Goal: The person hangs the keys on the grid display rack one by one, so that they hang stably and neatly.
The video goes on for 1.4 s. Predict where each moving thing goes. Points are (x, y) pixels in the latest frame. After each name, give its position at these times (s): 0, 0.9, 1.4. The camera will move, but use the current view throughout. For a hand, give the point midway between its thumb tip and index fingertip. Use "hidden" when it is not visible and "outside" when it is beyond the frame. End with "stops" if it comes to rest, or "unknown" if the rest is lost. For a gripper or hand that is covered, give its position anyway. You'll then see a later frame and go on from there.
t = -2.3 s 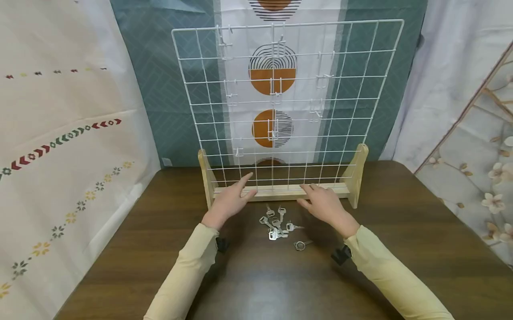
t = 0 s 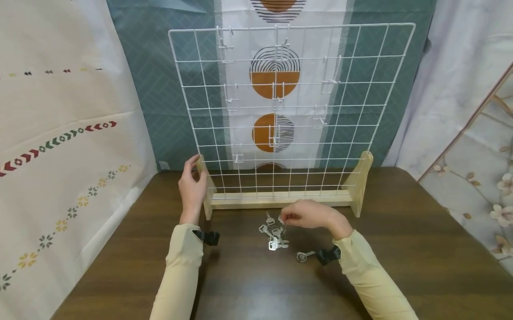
silver key with ring: (285, 227) (278, 185) (251, 120)
right hand: (283, 224) (275, 174) (250, 109)

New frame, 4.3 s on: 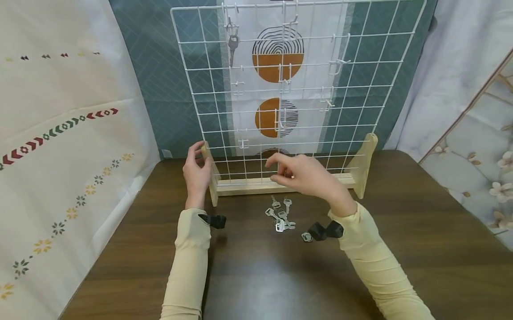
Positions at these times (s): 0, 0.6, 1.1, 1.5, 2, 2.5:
silver key with ring: (288, 204) (288, 205) (288, 205) (289, 194) (290, 143) (293, 37)
right hand: (267, 173) (282, 195) (285, 198) (284, 187) (288, 136) (295, 20)

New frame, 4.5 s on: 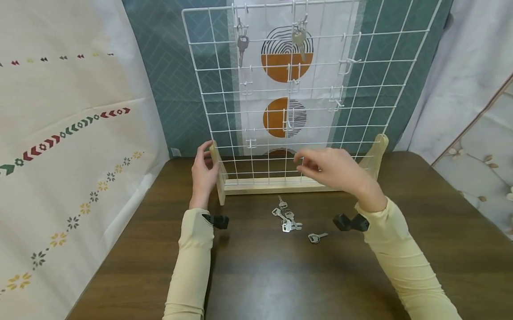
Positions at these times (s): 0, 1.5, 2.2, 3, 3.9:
silver key with ring: (282, 203) (284, 205) (285, 192) (335, 111) (359, 75)
right hand: (296, 166) (282, 210) (281, 186) (340, 89) (365, 54)

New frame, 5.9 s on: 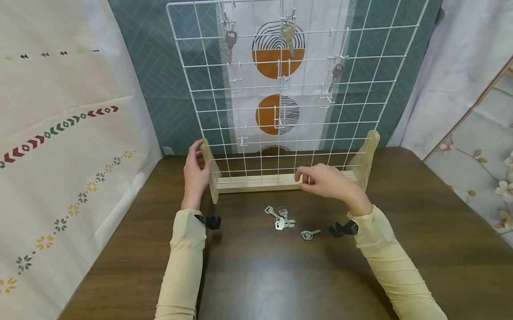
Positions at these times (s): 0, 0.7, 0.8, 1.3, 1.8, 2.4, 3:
silver key with ring: (282, 226) (282, 225) (282, 225) (285, 219) (289, 200) (288, 175) (259, 120)
right hand: (296, 185) (277, 220) (277, 222) (283, 214) (285, 197) (281, 166) (254, 110)

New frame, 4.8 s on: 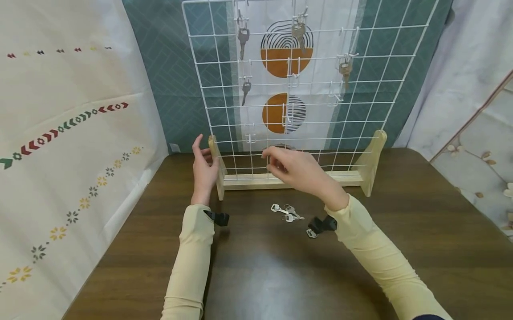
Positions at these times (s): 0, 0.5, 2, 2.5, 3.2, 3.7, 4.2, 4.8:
silver key with ring: (277, 209) (277, 209) (285, 209) (287, 200) (289, 189) (299, 113) (299, 85) (292, 89)
right hand: (263, 162) (278, 183) (281, 207) (286, 196) (288, 179) (298, 97) (300, 68) (301, 76)

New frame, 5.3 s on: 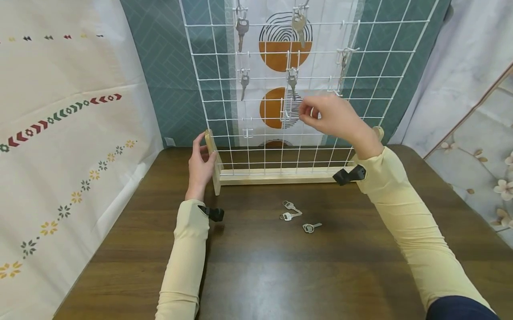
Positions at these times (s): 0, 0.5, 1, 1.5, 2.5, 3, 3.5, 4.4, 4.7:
silver key with ring: (310, 228) (310, 228) (310, 228) (311, 228) (306, 222) (302, 221) (312, 199) (339, 105) (339, 102)
right hand: (301, 116) (297, 166) (298, 208) (309, 231) (300, 224) (300, 218) (307, 194) (339, 93) (341, 89)

